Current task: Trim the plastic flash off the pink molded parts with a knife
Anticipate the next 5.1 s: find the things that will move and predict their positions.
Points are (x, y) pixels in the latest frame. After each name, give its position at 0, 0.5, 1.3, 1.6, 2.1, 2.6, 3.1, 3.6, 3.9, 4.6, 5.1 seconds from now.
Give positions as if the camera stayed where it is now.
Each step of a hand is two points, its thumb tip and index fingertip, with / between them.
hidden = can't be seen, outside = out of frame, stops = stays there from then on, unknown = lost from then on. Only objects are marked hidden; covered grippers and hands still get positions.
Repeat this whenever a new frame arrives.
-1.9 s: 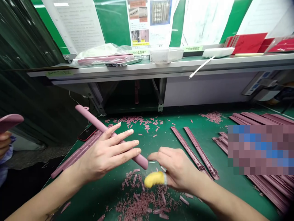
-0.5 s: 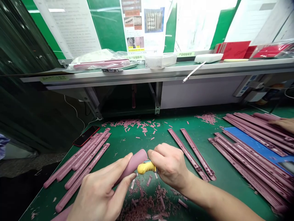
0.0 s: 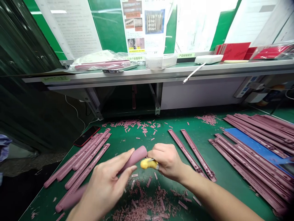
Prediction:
small trimming knife: (151, 159) (151, 165) (198, 144) (180, 152) (144, 166) (167, 166) (160, 162) (157, 160) (151, 159) (152, 142) (146, 135)
long pink molded part: (105, 178) (115, 135) (179, 135) stops
long pink molded part: hidden hidden hidden hidden (124, 155) (147, 163) (119, 173) (117, 172) (100, 162) (127, 162) (131, 170)
left hand: (131, 166)/(136, 149) (125, 159)/(141, 158) (63, 144)/(92, 148) (32, 122)/(64, 132) (121, 140)/(124, 139) (151, 168)/(152, 178) (121, 175)/(135, 166) (121, 174)/(126, 160) (109, 164)/(113, 159) (127, 147)/(130, 144) (134, 153)/(138, 150)
right hand: (150, 163)/(152, 162) (150, 160)/(157, 163) (177, 139)/(180, 140) unknown

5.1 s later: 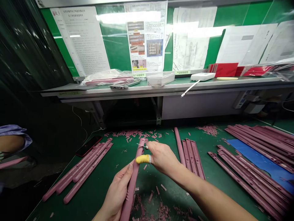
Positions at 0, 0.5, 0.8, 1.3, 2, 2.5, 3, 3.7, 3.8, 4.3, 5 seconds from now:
small trimming knife: (147, 146) (141, 158) (137, 168) (151, 136) (149, 143) (148, 145) (148, 147) (143, 155) (141, 158) (143, 201) (135, 184)
long pink molded part: (133, 182) (119, 166) (125, 175) (136, 175) (134, 178) (125, 168) (136, 177) (131, 184) (129, 187) (97, 192) (81, 160)
left hand: (136, 164)/(139, 161) (119, 138)/(123, 138) (127, 143)/(130, 141) (136, 152)/(140, 147) (139, 159)/(142, 153) (129, 138)/(130, 133) (136, 161)/(141, 154) (131, 173)/(137, 165) (131, 174)/(136, 165) (90, 187)/(108, 174) (91, 199)/(111, 158)
right hand: (144, 153)/(151, 153) outside (142, 171)/(138, 163) (156, 139)/(151, 133) (141, 150)/(149, 149) outside (142, 148)/(148, 158) (141, 158)/(144, 164) (140, 160)/(145, 167) (140, 206)/(138, 201) (144, 188)/(135, 187)

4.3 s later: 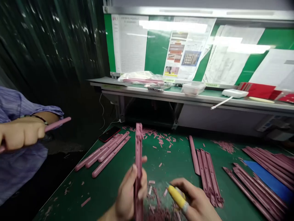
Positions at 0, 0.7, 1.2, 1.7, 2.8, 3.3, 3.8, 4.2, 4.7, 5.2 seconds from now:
small trimming knife: (175, 189) (166, 174) (190, 176) (190, 174) (178, 161) (173, 157) (186, 145) (162, 177) (160, 189) (159, 180)
long pink molded part: (139, 172) (160, 143) (164, 143) (148, 158) (145, 163) (152, 170) (164, 169) (150, 152) stops
left hand: (135, 166)/(144, 160) (172, 171)/(173, 147) (158, 141)/(144, 129) (158, 171)/(168, 162) (161, 167)/(170, 153) (165, 168)/(167, 153) (170, 175)/(166, 155) (152, 136)/(151, 136) (150, 135)/(151, 136) (150, 136)/(157, 136)
right hand: (174, 192)/(170, 189) (174, 179)/(166, 177) (184, 176)/(180, 175) (187, 176)/(182, 179) (178, 160)/(177, 164) (175, 156)/(174, 160) (181, 144)/(177, 149) (152, 198)/(157, 179) (160, 186)/(164, 191) (154, 186)/(160, 186)

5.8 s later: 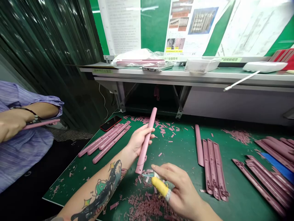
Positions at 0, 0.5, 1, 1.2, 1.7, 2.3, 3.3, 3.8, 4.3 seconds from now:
small trimming knife: (153, 175) (166, 162) (203, 169) (192, 165) (196, 143) (204, 140) (192, 144) (192, 148) (196, 152)
long pink molded part: (147, 141) (157, 149) (195, 153) (217, 139) stops
long pink molded part: (114, 135) (114, 135) (110, 137) (115, 134) (169, 146) (170, 150) (169, 155) (171, 156) (169, 159)
left hand: (153, 128)/(153, 125) (158, 137)/(157, 133) (122, 130)/(121, 128) (123, 130)/(121, 128) (173, 143)/(168, 137) (175, 154)/(171, 141) (175, 151)/(171, 148) (176, 154)/(176, 160) (178, 158)/(175, 162)
right hand: (156, 185)/(150, 170) (159, 163)/(159, 156) (201, 173)/(199, 164) (186, 168)/(184, 159) (200, 151)/(195, 138) (209, 150)/(203, 136) (200, 155)/(192, 143) (198, 159)/(191, 147) (202, 158)/(192, 153)

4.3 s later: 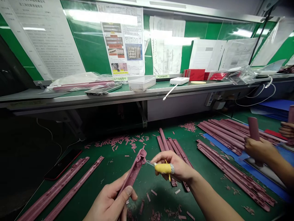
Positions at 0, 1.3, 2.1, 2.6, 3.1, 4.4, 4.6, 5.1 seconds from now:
small trimming knife: (153, 164) (161, 161) (166, 150) (144, 151) (140, 162) (141, 167) (141, 168) (140, 152)
long pink molded part: (125, 189) (122, 158) (147, 179) (130, 194) (126, 202) (114, 183) (111, 197) (120, 193)
left hand: (134, 182)/(138, 184) (122, 167)/(139, 156) (145, 172)/(141, 159) (132, 171)/(134, 165) (132, 166)/(134, 160) (122, 148)/(120, 139) (123, 156)/(123, 148) (126, 171)/(130, 161)
right hand: (157, 169)/(151, 166) (159, 160)/(162, 164) (164, 158)/(158, 150) (139, 157)/(147, 157) (139, 168)/(145, 169) outside (130, 184)/(135, 176) (131, 163)/(141, 157)

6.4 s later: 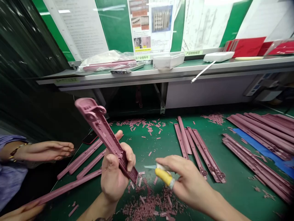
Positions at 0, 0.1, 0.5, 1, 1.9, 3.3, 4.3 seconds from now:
small trimming knife: (158, 167) (150, 173) (150, 165) (150, 184) (154, 158) (160, 154) (157, 189)
long pink molded part: (112, 142) (101, 140) (103, 172) (115, 136) (120, 141) (118, 153) (137, 165)
left hand: (111, 154)/(118, 133) (115, 156)/(120, 131) (127, 187)/(136, 148) (111, 134)/(114, 122) (130, 155)/(147, 152) (136, 161)/(148, 149) (131, 134)/(140, 131)
right hand: (163, 172)/(155, 162) (154, 178)/(147, 170) (159, 173)/(148, 165) (141, 186)/(141, 169) (151, 161)/(158, 161) (155, 161)/(158, 155) (141, 195)/(140, 179)

